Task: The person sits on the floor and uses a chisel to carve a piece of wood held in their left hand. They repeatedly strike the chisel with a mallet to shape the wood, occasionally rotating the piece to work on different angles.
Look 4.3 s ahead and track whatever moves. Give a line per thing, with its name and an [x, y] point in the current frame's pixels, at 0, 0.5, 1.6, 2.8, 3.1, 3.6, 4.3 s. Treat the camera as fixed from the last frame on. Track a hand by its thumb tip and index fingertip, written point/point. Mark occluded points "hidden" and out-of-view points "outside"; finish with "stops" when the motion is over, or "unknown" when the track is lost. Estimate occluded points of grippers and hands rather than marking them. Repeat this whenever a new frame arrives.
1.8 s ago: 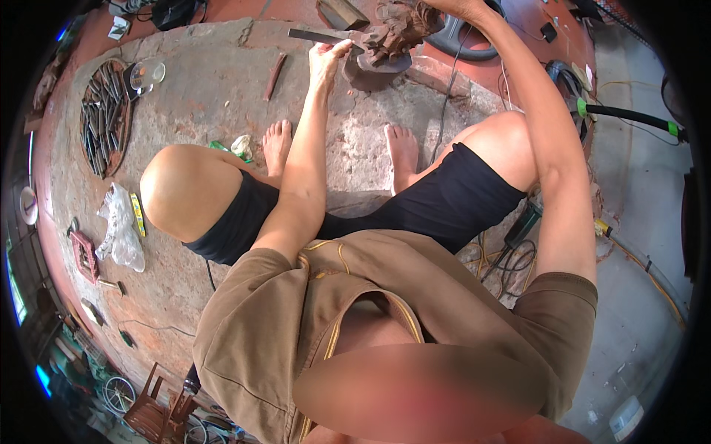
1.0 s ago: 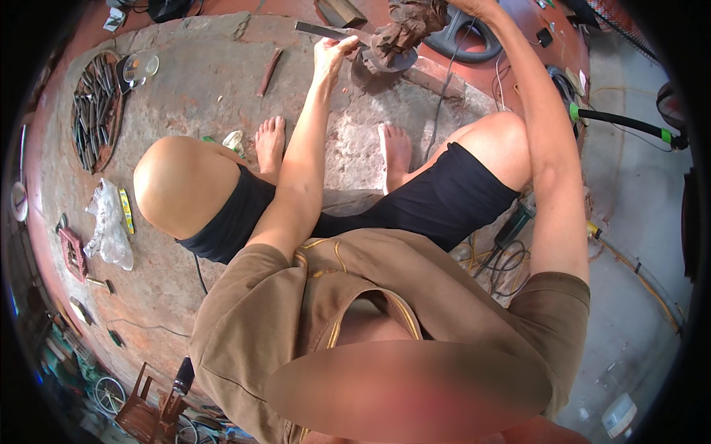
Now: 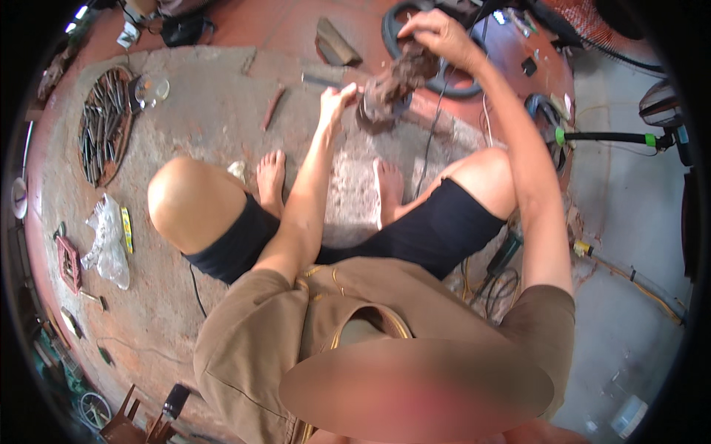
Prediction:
carved wooden statue: [394, 84] [404, 88] [405, 86] [404, 83] [392, 75] [343, 58] [361, 59]
flat metal chisel: [329, 83] [336, 88] [327, 89] [317, 88] [307, 87] [283, 93] [298, 79]
left hand: [354, 86]/[351, 90] [360, 91]/[357, 93] [349, 87]/[349, 87] [340, 85]/[342, 84] [333, 80]/[336, 82] [299, 81]/[304, 82] [326, 80]/[323, 73]
right hand: [419, 38]/[406, 36] [420, 42]/[414, 27] [415, 45]/[420, 27] [414, 48]/[421, 41] [384, 41]/[392, 30] [358, 22]/[355, 9] [374, 4]/outside

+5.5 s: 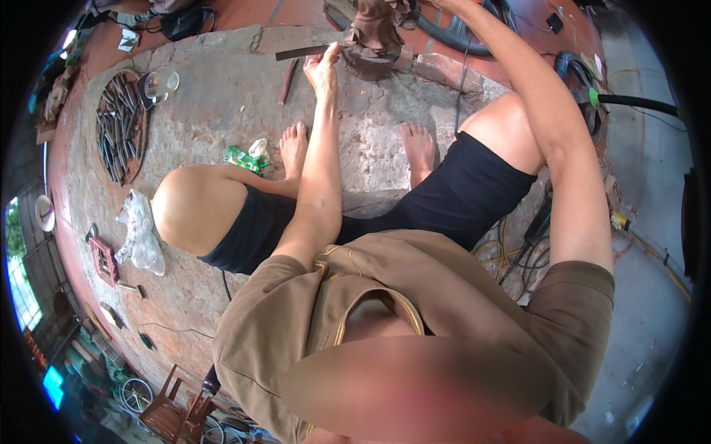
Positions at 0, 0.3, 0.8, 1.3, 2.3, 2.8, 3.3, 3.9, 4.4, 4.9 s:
flat metal chisel: [308, 51] [322, 47] [315, 44] [318, 48] [307, 48] stops
left hand: [338, 45]/[332, 44] [354, 51]/[344, 38] [344, 44]/[339, 37] [345, 46]/[341, 40] [340, 40]/[332, 44] stops

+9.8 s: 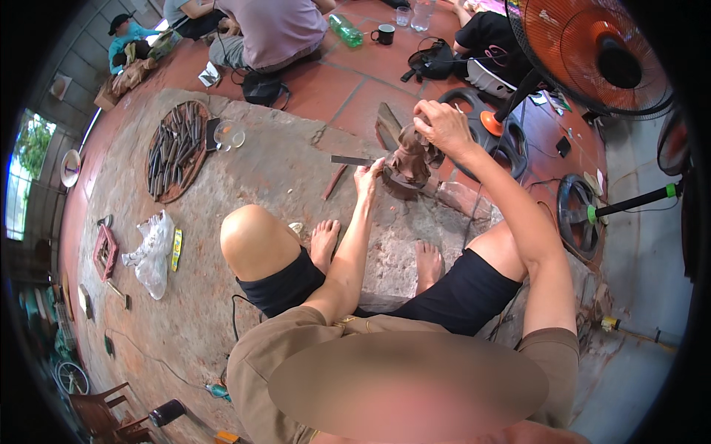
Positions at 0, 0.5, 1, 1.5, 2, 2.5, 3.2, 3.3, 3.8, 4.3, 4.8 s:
carved wooden statue: [412, 159] [411, 159] [418, 163] [403, 174] [413, 160] stops
right hand: [417, 120]/[423, 114] [418, 116]/[419, 113] [428, 122]/[427, 121] [398, 142]/[400, 136] [399, 124]/[417, 108] [418, 106]/[420, 96] [420, 100]/[425, 98] [420, 100]/[426, 99] stops

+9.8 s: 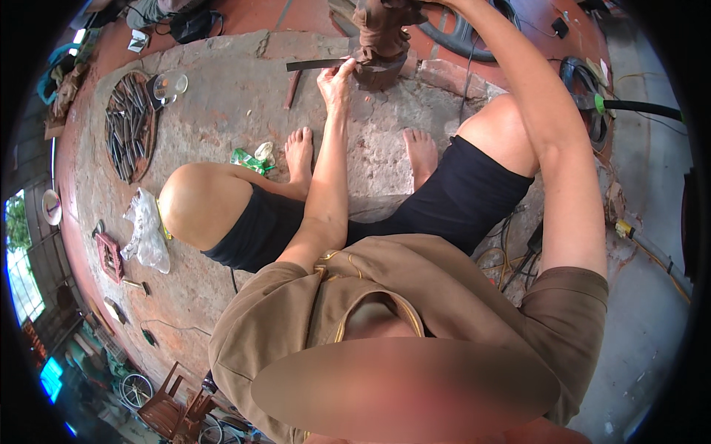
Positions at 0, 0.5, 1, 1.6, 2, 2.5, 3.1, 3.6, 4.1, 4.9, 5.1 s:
carved wooden statue: [382, 36] [387, 37] [389, 39] [389, 41] [388, 42] [392, 40] [388, 40] [395, 42] [385, 42] [395, 39] [396, 40]
flat metal chisel: [317, 63] [320, 66] [329, 64] [331, 66] [325, 67] [325, 69] [320, 72] [331, 54] [323, 60] [337, 63] [341, 60]
left hand: [353, 60]/[348, 58] [355, 63]/[350, 62] [367, 67]/[354, 53] [367, 62]/[356, 54] [358, 58]/[353, 56] [359, 59]/[356, 61] [354, 60]/[350, 62] [367, 59]/[362, 50] [357, 63]/[353, 57] [373, 62]/[365, 55] [376, 61]/[366, 52]
right hand: outside outside outside outside outside outside outside outside [372, 1]/outside outside [387, 0]/outside

